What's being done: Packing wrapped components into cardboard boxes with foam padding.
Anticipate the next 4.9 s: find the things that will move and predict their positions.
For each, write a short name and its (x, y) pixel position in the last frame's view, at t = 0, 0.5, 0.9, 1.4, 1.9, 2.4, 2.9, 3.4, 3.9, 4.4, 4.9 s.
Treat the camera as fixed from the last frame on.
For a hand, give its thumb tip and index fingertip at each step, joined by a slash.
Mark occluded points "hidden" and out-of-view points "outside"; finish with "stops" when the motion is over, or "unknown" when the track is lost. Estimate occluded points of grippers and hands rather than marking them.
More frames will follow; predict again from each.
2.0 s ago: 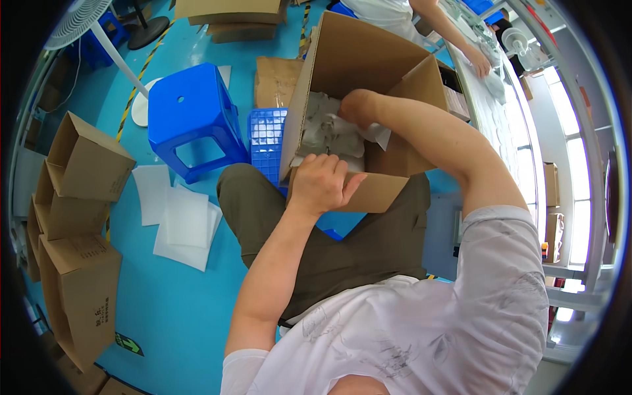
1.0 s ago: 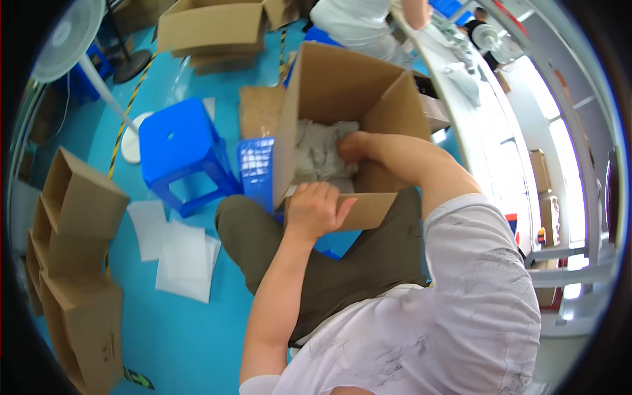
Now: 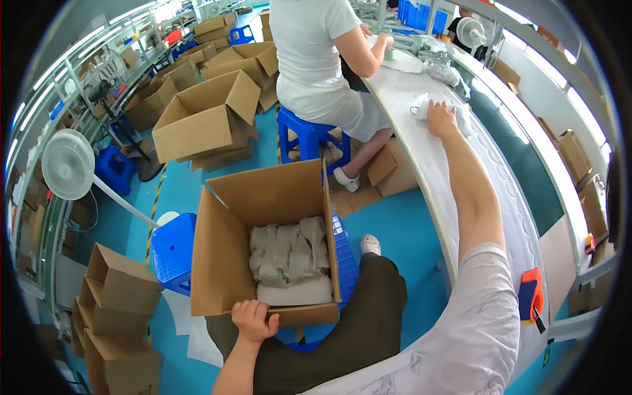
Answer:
white-wrapped component: (440, 113) (423, 116) (335, 354) (343, 369) (337, 367) (319, 356) (307, 358) (317, 359) (296, 256) (308, 288) (298, 289)
left hand: (279, 312)/(266, 310) (279, 303)/(267, 306) (308, 359)/(316, 312) (349, 363)/(354, 354) (329, 372)/(348, 343) (295, 334)/(320, 328) (271, 336)/(296, 329) (326, 356)/(315, 320) (280, 258)/(292, 237) (293, 293)/(302, 281) (289, 293)/(291, 287)
right hand: (433, 114)/(433, 104) (423, 127)/(430, 111) (333, 356)/(326, 336) (319, 339)/(312, 332) (328, 336)/(321, 330) (325, 352)/(317, 342) (327, 355)/(319, 345) (328, 352)/(314, 346) (403, 175)/(390, 176) (392, 179)/(385, 184) (393, 171)/(386, 177)

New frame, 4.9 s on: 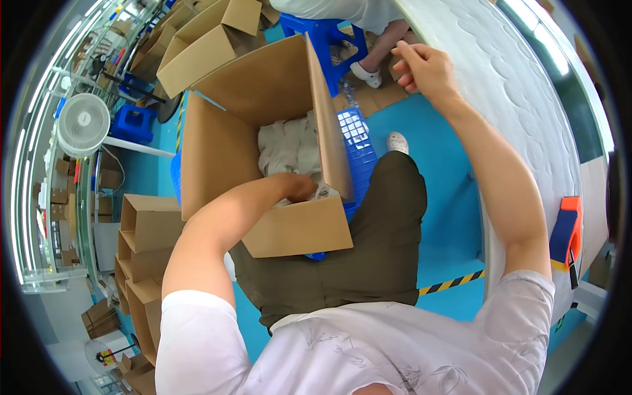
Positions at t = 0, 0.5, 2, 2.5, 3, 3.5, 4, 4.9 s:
white-wrapped component: (316, 194) (291, 192) (300, 190) stops
white-wrapped component: hidden outside outside (464, 1) (410, 56) (327, 281) (209, 185) (294, 125)
left hand: (308, 199)/(310, 192) (299, 185)/(300, 174) (291, 186)/(284, 201) (288, 187)/(280, 204) (303, 189)/(300, 180) (352, 287)/(337, 235) (213, 178)/(197, 158) (297, 138)/(297, 124)
right hand: (395, 46)/(390, 56) (374, 148)/(388, 144) (413, 13)/outside outside (427, 42)/(424, 8) (338, 284)/(325, 261) (340, 286)/(325, 279) (373, 290)/(352, 284)

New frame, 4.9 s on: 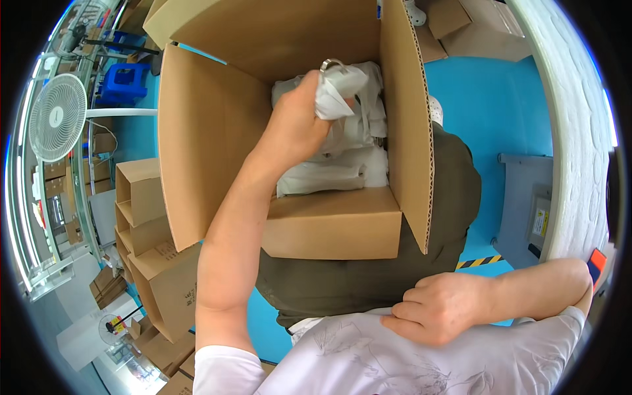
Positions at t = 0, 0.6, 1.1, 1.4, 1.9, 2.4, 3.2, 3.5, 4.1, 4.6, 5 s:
white-wrapped component: (338, 94) (326, 102) (339, 141) (307, 161) (312, 165) (328, 159) stops
left hand: (334, 107)/(335, 86) (343, 110)/(325, 101) (323, 124)/(310, 117) (313, 141)/(313, 149) (324, 159)/(297, 159) (336, 145)/(314, 163) (344, 173)/(336, 188) (347, 174)/(339, 189) (354, 174)/(346, 191) (363, 178)/(353, 193) (244, 251)/(244, 250)
right hand: (415, 320)/(395, 314) (414, 314)/(401, 307) (412, 306)/(397, 299) (395, 301)/(398, 292) (389, 279)/(391, 271) (412, 251)/(411, 245) (407, 251)/(408, 244) (407, 252)/(408, 245) (416, 254)/(416, 243) (423, 262)/(422, 243) (436, 221)/(435, 204)

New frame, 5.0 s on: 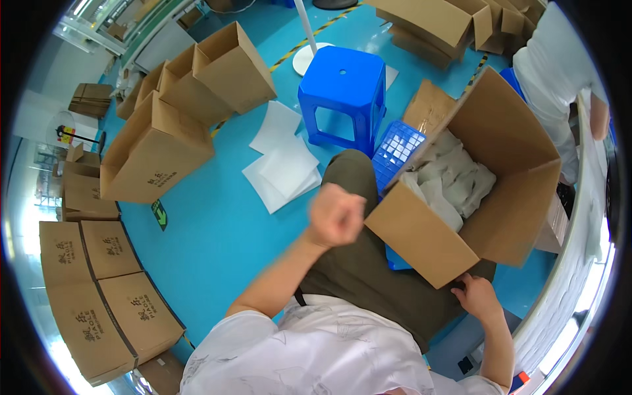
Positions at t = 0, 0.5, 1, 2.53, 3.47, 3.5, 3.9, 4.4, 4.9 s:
open cardboard box: (469, 178) (469, 178) (469, 178) (469, 178) (469, 178) (469, 178) (478, 163) (473, 159) (476, 167)
white foam sheet: (288, 166) (287, 169) (281, 165) (466, 155) (441, 169) (445, 172) (455, 179) stops
white-wrapped component: (594, 230) (594, 230) (594, 230) (594, 230) (594, 230) (594, 230) (594, 230) (591, 229) (609, 187)
left hand: (351, 201)/(353, 200) (308, 194)/(305, 192) (306, 184)/(299, 177) (434, 142)/(447, 130) (425, 206)/(439, 177) (430, 204)/(440, 177) (445, 203)/(427, 206) (437, 205)/(423, 210) (449, 206)/(435, 207)
right hand: (455, 290)/(460, 280) (470, 294)/(478, 292) (483, 299)/(489, 290) (435, 298)/(442, 289) (433, 298)/(439, 289) (436, 300)/(441, 291) (586, 223)/(584, 217) (586, 218)/(591, 213) unknown

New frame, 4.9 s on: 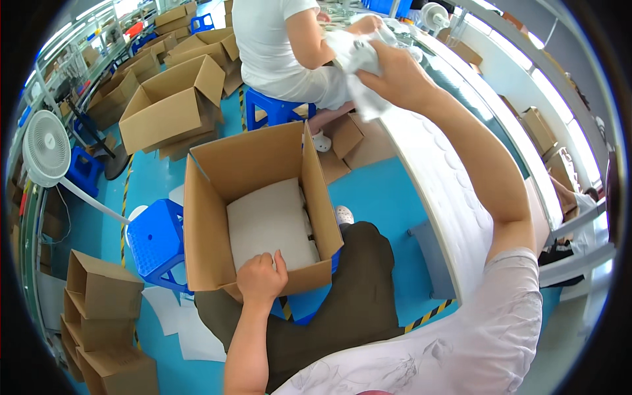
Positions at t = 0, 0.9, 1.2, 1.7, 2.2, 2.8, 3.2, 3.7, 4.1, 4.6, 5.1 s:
open cardboard box: (261, 212) (268, 223) (268, 223) (271, 215) (267, 217) (260, 212) (255, 209) (255, 215) (265, 219) stops
white-wrapped component: (360, 67) (286, 275) (243, 218) (245, 207) (238, 216) (246, 214) stops
white-wrapped component: hidden (405, 85) (405, 85) (405, 85) (405, 85) (405, 85) (405, 84) (393, 75) (294, 269) (320, 308) (300, 264)
left hand: (278, 254)/(271, 266) (277, 273)/(265, 241) (259, 269)/(246, 261) (271, 276)/(263, 277) (266, 276)/(259, 278) (279, 251)/(269, 260) (267, 258)/(261, 270) (264, 251)/(256, 257) (301, 295)/(266, 241) (284, 266)/(287, 266) (214, 220)/(226, 216)
right hand: (365, 73)/(366, 53) (312, 300)/(310, 281) (259, 241)/(275, 245) (243, 231)/(249, 229) (233, 245)/(241, 245) (382, 107)/(385, 99) (411, 94)/(415, 87) (397, 102)/(404, 93) (327, 296)/(310, 267) (336, 336)/(302, 313) (362, 292)/(319, 266)

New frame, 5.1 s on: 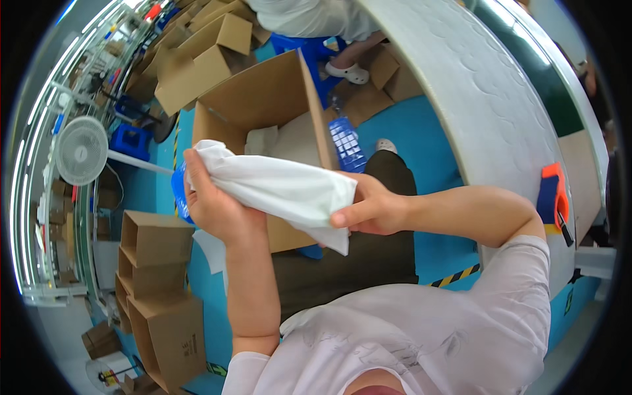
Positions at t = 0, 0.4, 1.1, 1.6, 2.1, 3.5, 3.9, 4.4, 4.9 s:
white-wrapped component: (276, 191) (295, 237) (263, 155) (250, 158) (253, 125) (275, 155) stops
white-wrapped component: hidden hidden hidden (421, 14) (421, 14) (421, 14) (421, 14) (438, 10) (295, 125)
left hand: (189, 155)/(204, 151) (233, 248)/(239, 222) (262, 183)/(251, 182) (258, 155)/(248, 165) (238, 156)/(253, 165) (286, 193)/(279, 198) (298, 183)/(291, 182) (281, 180)/(278, 186) (258, 204)/(299, 163)
right hand: (333, 223)/(303, 194) (331, 257)/(307, 211) (335, 256)/(317, 240) (278, 181)/(282, 158) (265, 143)/(279, 138) (243, 152)/(250, 152) (394, 17)/(397, 15) (435, 15)/(435, 8) (306, 108)/(302, 88)

